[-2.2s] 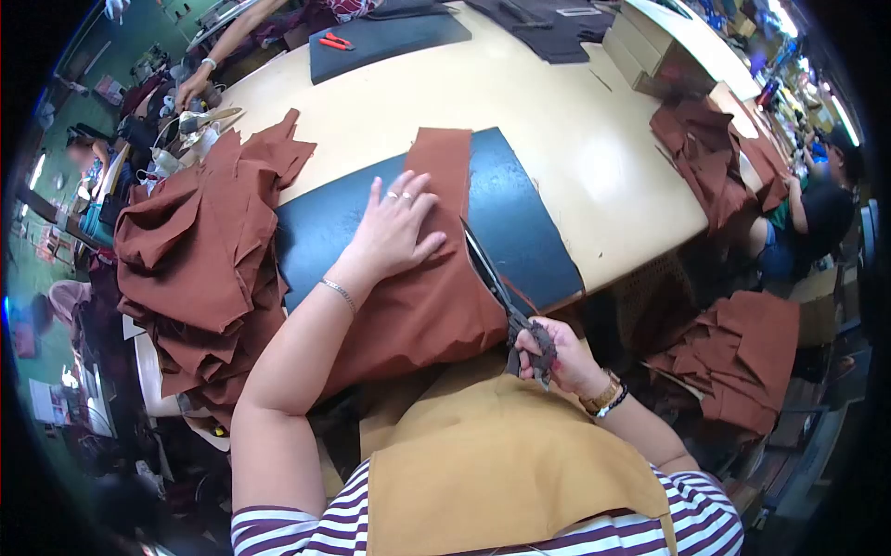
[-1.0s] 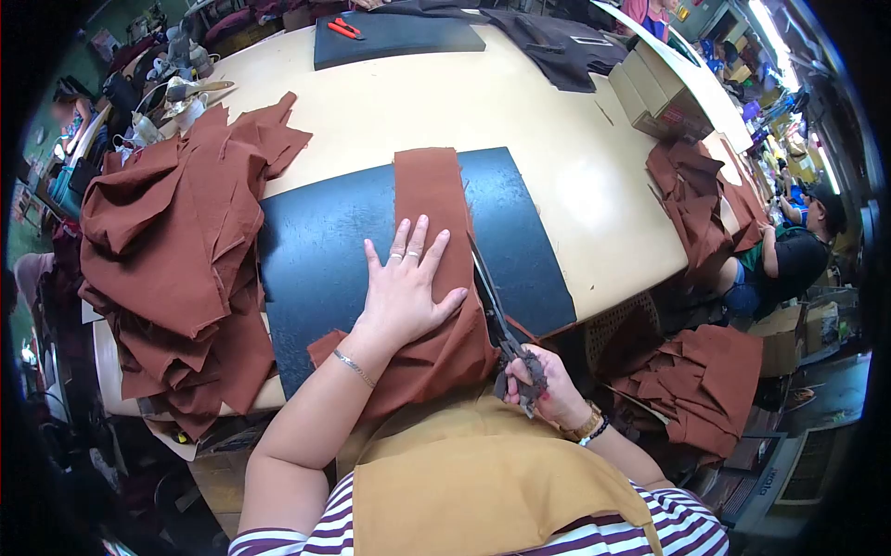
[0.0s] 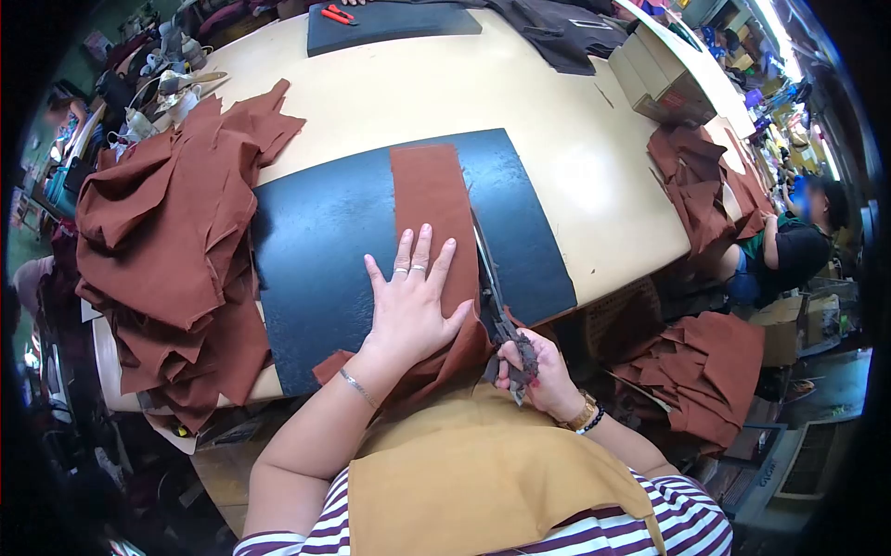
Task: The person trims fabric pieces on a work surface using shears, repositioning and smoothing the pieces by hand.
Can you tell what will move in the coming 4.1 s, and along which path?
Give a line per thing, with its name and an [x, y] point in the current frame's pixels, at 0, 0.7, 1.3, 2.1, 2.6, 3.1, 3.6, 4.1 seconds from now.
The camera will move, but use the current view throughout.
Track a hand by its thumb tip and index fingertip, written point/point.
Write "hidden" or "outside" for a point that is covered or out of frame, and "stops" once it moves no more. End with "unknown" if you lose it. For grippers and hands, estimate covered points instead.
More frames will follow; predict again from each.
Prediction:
large shears with wrapped handles: [503, 320] [505, 320] [508, 321] [509, 314] [511, 307] [565, 312] stops
rust-brown fabric piece: [437, 278] [443, 279] [448, 280] [454, 286] [457, 281] [425, 279] [433, 292] hidden
right hand: [503, 342]/[501, 347] [505, 343]/[505, 351] [509, 346]/[506, 350] [510, 336]/[505, 344] [515, 326]/[505, 333] [599, 333]/[589, 348] [578, 326]/[585, 331] [585, 339]/[598, 336]

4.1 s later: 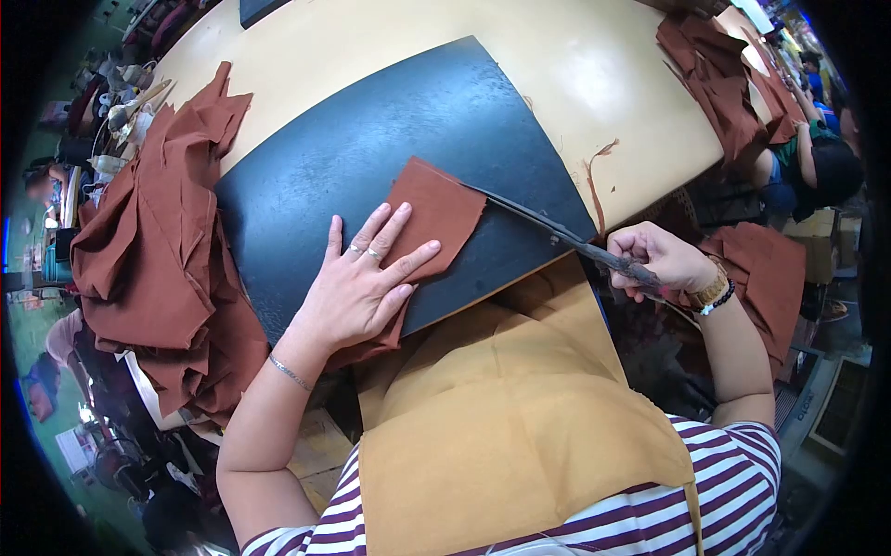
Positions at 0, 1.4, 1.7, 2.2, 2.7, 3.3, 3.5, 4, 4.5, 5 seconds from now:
large shears with wrapped handles: [578, 245] [552, 223] [552, 220] [549, 212] [646, 104] [637, 95] [639, 95] [637, 92] [637, 80] [643, 94]
rust-brown fabric piece: hidden [425, 245] [409, 241] [382, 234] [356, 228] [425, 181] [429, 179] [312, 194] [166, 207] [162, 200]
thin fabric scrap strip: [592, 178] [592, 178] [592, 178] [592, 178] [592, 178] [592, 178] [592, 178] [592, 178] [592, 178] [617, 189]
right hand: [608, 282]/[624, 276] [574, 255]/[591, 252] [575, 253]/[591, 250] [565, 241]/[583, 236] [637, 120]/[633, 123] [633, 121]/[630, 125] [633, 121]/[629, 124] [633, 119]/[627, 122] [650, 112]/[652, 109] [590, 279]/[585, 200]

